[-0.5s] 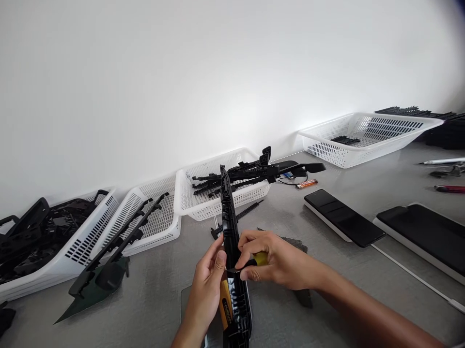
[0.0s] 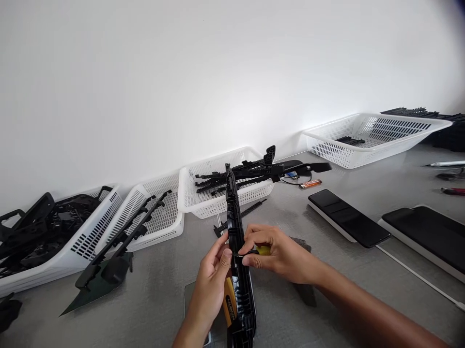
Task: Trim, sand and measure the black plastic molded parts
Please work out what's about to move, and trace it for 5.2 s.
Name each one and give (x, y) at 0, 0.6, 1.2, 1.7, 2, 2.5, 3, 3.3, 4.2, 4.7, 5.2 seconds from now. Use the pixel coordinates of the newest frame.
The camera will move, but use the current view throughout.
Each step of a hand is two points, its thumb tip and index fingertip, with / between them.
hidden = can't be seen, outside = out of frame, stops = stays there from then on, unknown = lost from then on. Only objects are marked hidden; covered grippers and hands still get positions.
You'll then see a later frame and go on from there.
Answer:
long black plastic molded part: (236, 251) (235, 250) (233, 246) (228, 247) (216, 243) (213, 246) (222, 227) (228, 210) (220, 208) (216, 207) (214, 206)
yellow craft knife: (261, 250) (261, 254) (262, 249) (259, 260) (252, 257) (253, 249) (259, 231) (261, 223) (260, 230) (259, 234) (258, 239)
left hand: (229, 245)/(228, 232) (226, 244)/(224, 233) (233, 249)/(225, 227) (233, 249)/(218, 229) (221, 244)/(207, 227) (204, 238)/(203, 226) (217, 242)/(220, 231) (221, 242)/(225, 233) (207, 239)/(218, 236) stops
right hand: (238, 262)/(240, 264) (238, 269)/(239, 268) (240, 263)/(238, 261) (244, 269)/(225, 238) (250, 269)/(237, 235) (241, 251)/(263, 256) (246, 229)/(266, 242) (250, 219)/(266, 232) (250, 231)/(273, 240) (249, 235)/(274, 243) (248, 242)/(273, 246)

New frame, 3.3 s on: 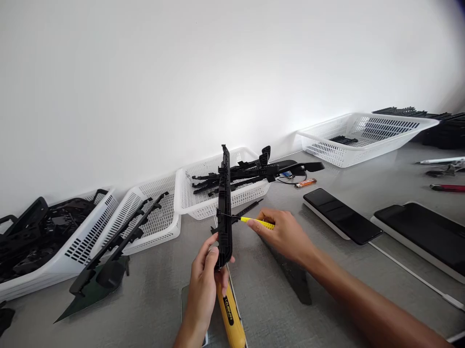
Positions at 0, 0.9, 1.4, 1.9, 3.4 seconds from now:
long black plastic molded part: (225, 211) (217, 209) (213, 208) stops
yellow craft knife: (257, 223) (256, 231) (255, 235) (254, 239) (253, 240)
left hand: (217, 243)/(221, 234) (203, 241)/(215, 237) (203, 240)/(212, 237) (204, 239)/(212, 238) (217, 241)/(209, 230)
right hand: (246, 220)/(262, 232) (246, 231)/(269, 240) (245, 236)/(270, 243) (244, 242)/(269, 246) (242, 239)/(268, 245)

